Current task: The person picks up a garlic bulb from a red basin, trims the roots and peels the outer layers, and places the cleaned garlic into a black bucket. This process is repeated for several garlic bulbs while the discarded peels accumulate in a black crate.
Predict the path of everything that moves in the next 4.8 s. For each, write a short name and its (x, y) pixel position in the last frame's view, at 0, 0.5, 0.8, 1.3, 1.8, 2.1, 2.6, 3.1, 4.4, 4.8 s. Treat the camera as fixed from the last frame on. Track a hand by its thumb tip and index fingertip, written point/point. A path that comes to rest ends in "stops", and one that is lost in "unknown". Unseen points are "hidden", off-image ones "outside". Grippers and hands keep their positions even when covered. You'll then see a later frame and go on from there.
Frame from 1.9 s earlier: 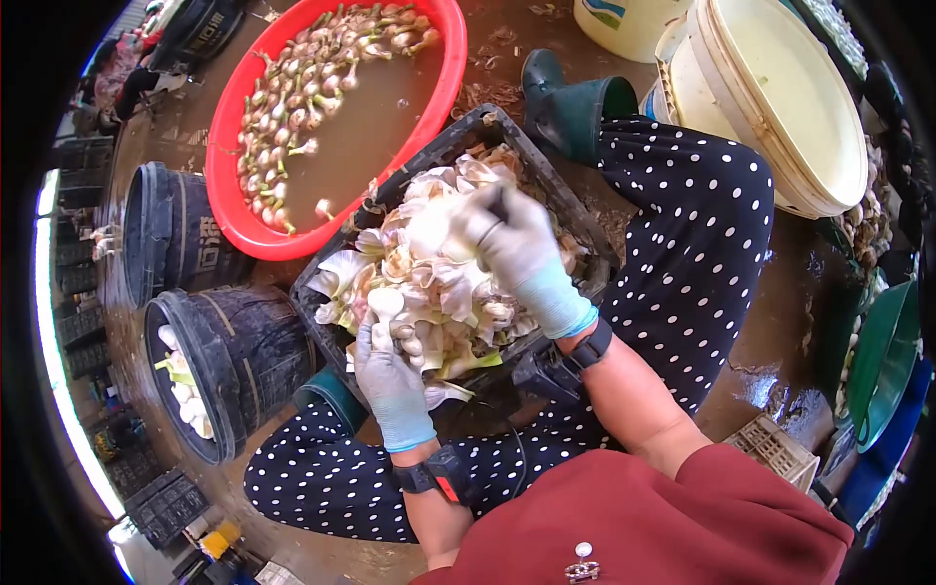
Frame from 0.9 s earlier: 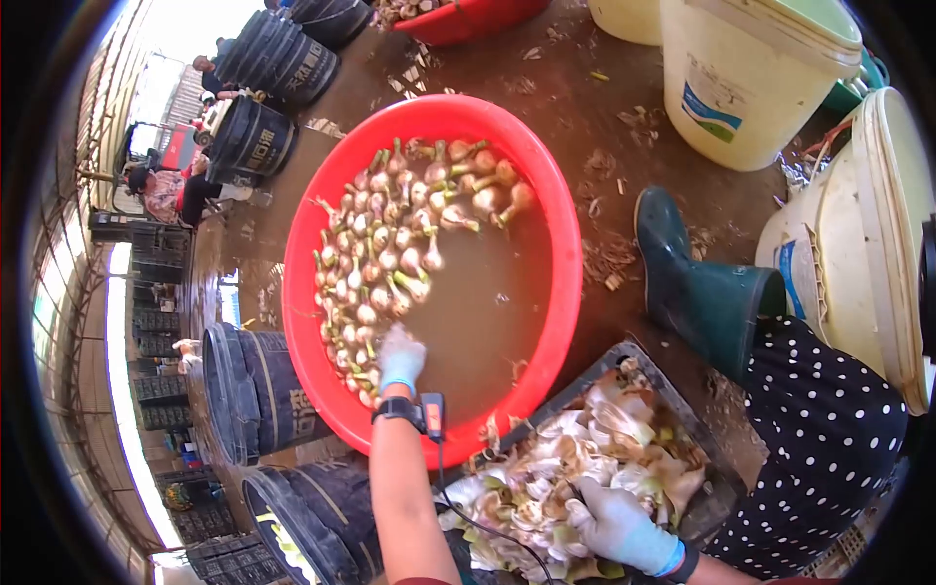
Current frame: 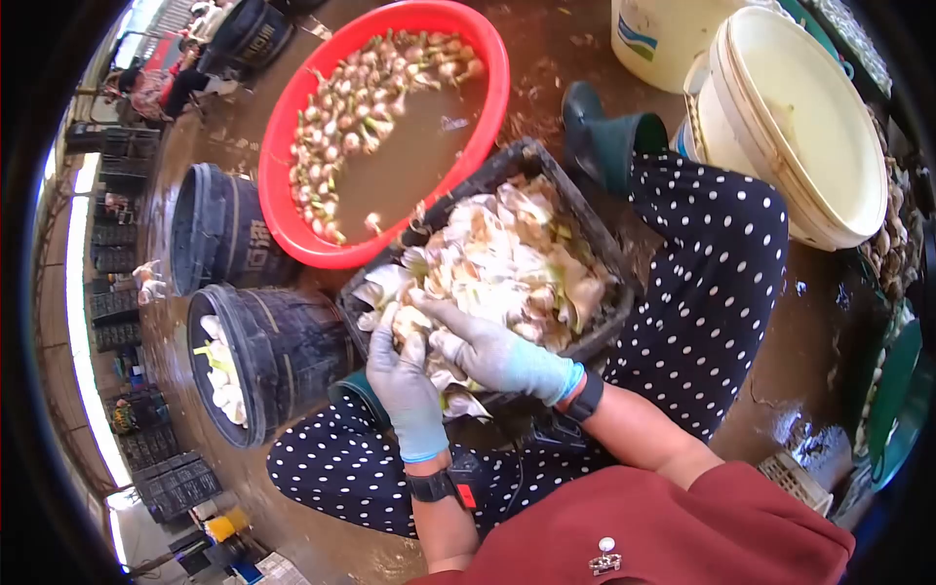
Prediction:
small black knife: hidden hidden hidden hidden (469, 290) (460, 300) (443, 317) hidden (466, 309) (466, 298)
garlic bulb: (411, 323) (414, 320) (412, 320) (418, 332) (414, 330) (417, 332) (425, 327) (416, 344) (429, 330) (426, 326)
left hand: (418, 331)/(399, 300) (419, 331)/(401, 304) (415, 330)/(396, 306) (422, 342)/(405, 312) (409, 343)/(397, 315) (421, 344)/(405, 314) (432, 339)/(416, 316) (404, 354)/(402, 324) (429, 342)/(417, 314) (399, 334)/(416, 307)
right hand: (440, 339)/(422, 301) (440, 331)/(422, 302) (438, 321)/(425, 296) (443, 339)/(421, 314) (464, 289)/(476, 288) (442, 347)/(436, 315) (443, 333)/(453, 321) (456, 313)/(459, 292) (452, 325)/(459, 320) (447, 315)/(452, 321)

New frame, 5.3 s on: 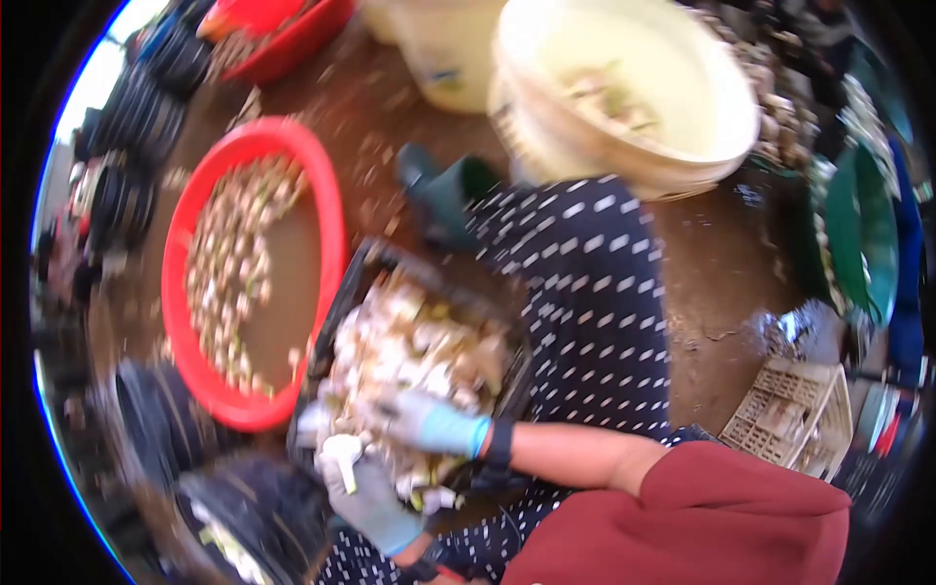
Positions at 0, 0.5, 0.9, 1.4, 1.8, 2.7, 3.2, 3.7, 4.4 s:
small black knife: hidden hidden hidden hidden hidden (361, 444) (371, 389) (380, 432) (372, 437)
garlic bulb: hidden hidden hidden (269, 364) (343, 439) (358, 460) (354, 470) (378, 470) (372, 439)
left hand: (316, 455)/(325, 420) (317, 273)/(329, 252) (243, 311)/(232, 306) (256, 360)/(244, 340) (344, 446)/(310, 430) (367, 469)/(326, 461) (343, 508)/(321, 470) (360, 488)/(349, 445) (365, 464)/(340, 447)
right hand: (369, 422)/(367, 404) (383, 404)/(388, 395) (374, 401)/(383, 392) (362, 398)/(360, 370) (359, 442)/(337, 409) (373, 458)/(379, 440) (385, 415)/(373, 391) (388, 451)/(385, 435) (369, 443)/(371, 434)

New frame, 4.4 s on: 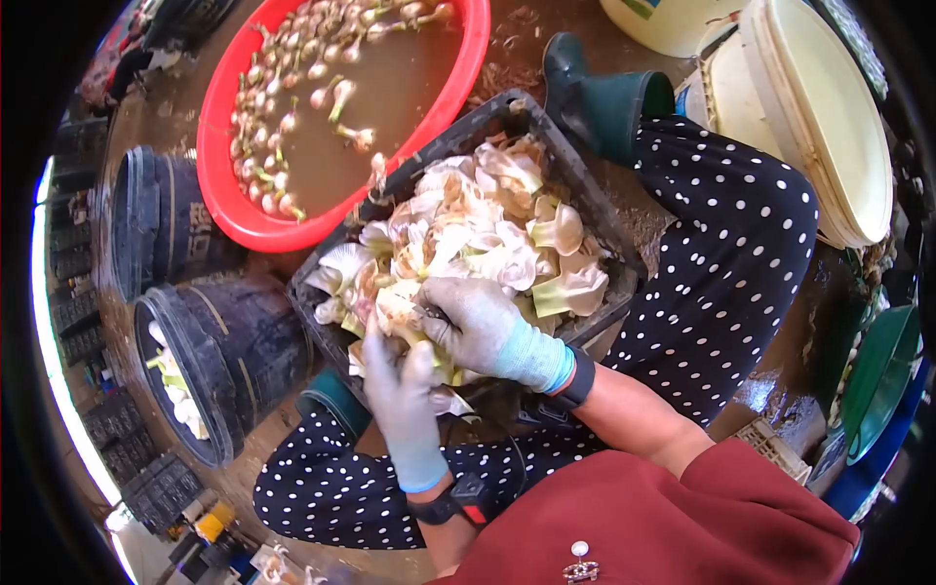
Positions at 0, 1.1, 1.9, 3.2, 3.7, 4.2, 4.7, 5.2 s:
small black knife: (430, 310) (450, 283) hidden hidden hidden (468, 265) (441, 300) (439, 296)
garlic bulb: (401, 310) (150, 344) hidden hidden hidden hidden hidden hidden
garlic bulb: hidden hidden (331, 240) (374, 337) (370, 347) (368, 347) (415, 329) (392, 316)
left hand: (410, 344)/(378, 308) (285, 199)/(276, 186) (339, 255)/(303, 223) (381, 340)/(360, 320) (380, 348)/(349, 326) (357, 365)/(345, 325) (412, 350)/(397, 304) (388, 331)/(378, 306)
right hand: (424, 317)/(430, 306) (439, 291)/(435, 274) (427, 292)/(406, 241) (402, 337)/(389, 313) (396, 361)/(371, 317) (441, 285)/(446, 246) (428, 324)/(431, 304) (418, 309)/(428, 298)

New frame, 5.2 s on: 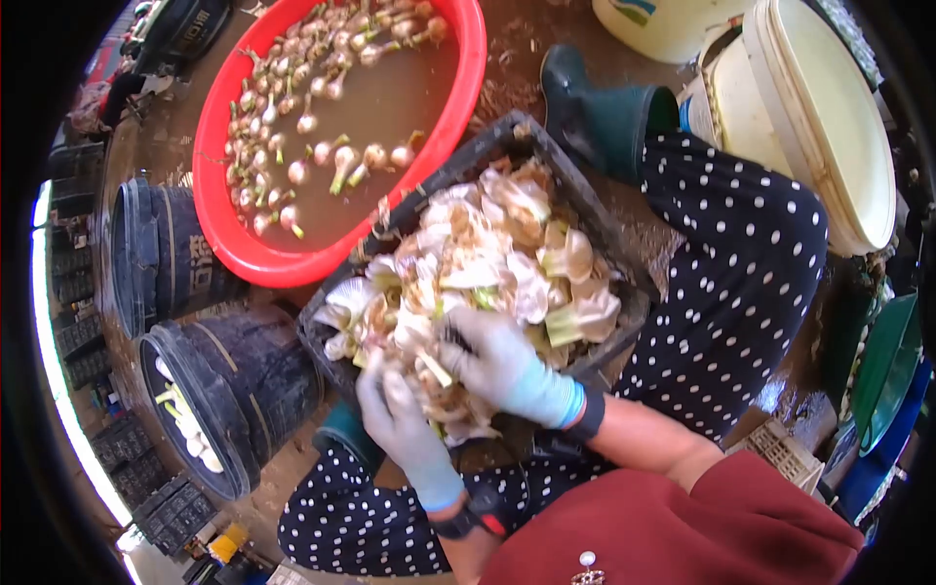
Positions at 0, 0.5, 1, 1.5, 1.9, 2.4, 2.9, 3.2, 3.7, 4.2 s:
small black knife: (452, 336) (518, 290) (459, 329) (451, 331) (452, 338) (449, 301) (449, 324) (449, 338) (449, 362) (466, 320)
garlic bulb: (405, 358) (400, 352) (355, 355) (103, 324) hidden hidden hidden hidden hidden hidden
garlic bulb: hidden hidden hidden hidden hidden (333, 180) (380, 361) (379, 388) (412, 382) (419, 371)
left hand: (402, 374)/(390, 347) (390, 381)/(384, 352) (361, 386)/(346, 363) (123, 370)/(129, 335) (302, 179)/(305, 187) (324, 182)/(324, 162) (391, 374)/(348, 343) (366, 421)/(348, 367) (416, 390)/(405, 349) (394, 391)/(382, 342)
right hand: (431, 351)/(441, 338) (472, 302)/(471, 292) (455, 344)/(458, 321) (441, 340)/(449, 326) (451, 350)/(466, 335) (444, 315)/(441, 286) (422, 378)/(405, 331) (483, 294)/(473, 279) (438, 388)/(442, 364) (438, 348)/(437, 349)

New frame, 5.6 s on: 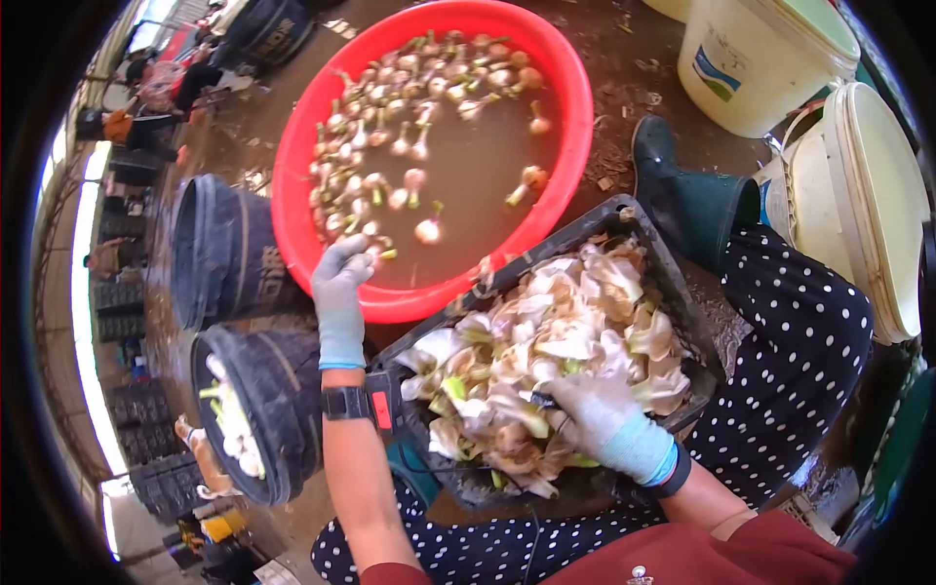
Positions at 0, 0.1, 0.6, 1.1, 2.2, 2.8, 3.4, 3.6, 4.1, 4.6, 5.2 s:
small black knife: (543, 399) (544, 393) (562, 346) hidden (523, 428) (539, 406) (544, 401) (562, 395) (553, 397) (544, 370) (513, 419)
garlic bulb: (429, 231) (429, 231) (423, 245) (484, 418) (494, 446) (513, 442) (505, 413) (498, 421) (259, 437) hidden hidden
left hand: (363, 255)/(365, 239) (411, 235)/(426, 220) (410, 246)/(411, 224) (480, 427)/(453, 390) (478, 463)/(481, 411) (522, 454)/(500, 399) (519, 433)/(491, 394) (513, 434)/(486, 393) (268, 463)/(266, 419) (407, 240)/(409, 222) (489, 417)/(464, 374)
right hand: (554, 415)/(554, 395) (549, 408)/(563, 394) (559, 364)/(560, 334) (531, 440)/(514, 394) (528, 453)/(529, 424) (533, 431)/(535, 414) (529, 412)/(531, 401) (533, 419)/(532, 411) (548, 416)/(557, 401) (539, 383)/(540, 370) (530, 434)/(518, 380)

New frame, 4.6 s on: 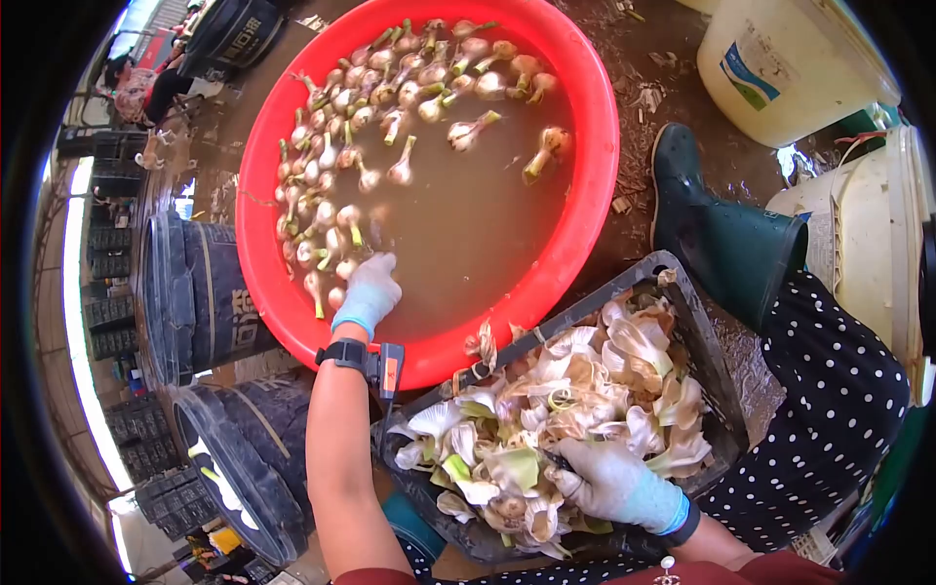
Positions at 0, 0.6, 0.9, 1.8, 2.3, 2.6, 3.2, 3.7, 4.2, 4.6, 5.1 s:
small black knife: (559, 461) (528, 542) (542, 550) (572, 457) (561, 487) (557, 519) (550, 529) (531, 493) (548, 491) (534, 531) (502, 539)
garlic bulb: hidden (498, 528) (514, 548) (507, 542) (524, 542) (532, 546) (531, 544) (526, 535) (487, 551) (477, 558) (485, 551)
left hand: (389, 278)/(390, 256) (501, 536)/(469, 496) (518, 556)/(489, 523) (506, 560)/(474, 527) (521, 551)/(497, 526) (518, 572)/(515, 523) (527, 563)/(513, 507) (531, 553)/(510, 503) (474, 570)/(468, 522) (458, 578)/(451, 529) (474, 562)/(473, 524)
right hand: (554, 479)/(554, 457) (547, 555)/(533, 502) (555, 561)/(535, 525) (571, 480)/(582, 465) (564, 508)/(578, 492) (562, 542)/(556, 507) (557, 551)/(560, 521) (546, 519)/(554, 495) (538, 518)/(542, 495) (538, 552)/(544, 508) (516, 554)/(505, 531)

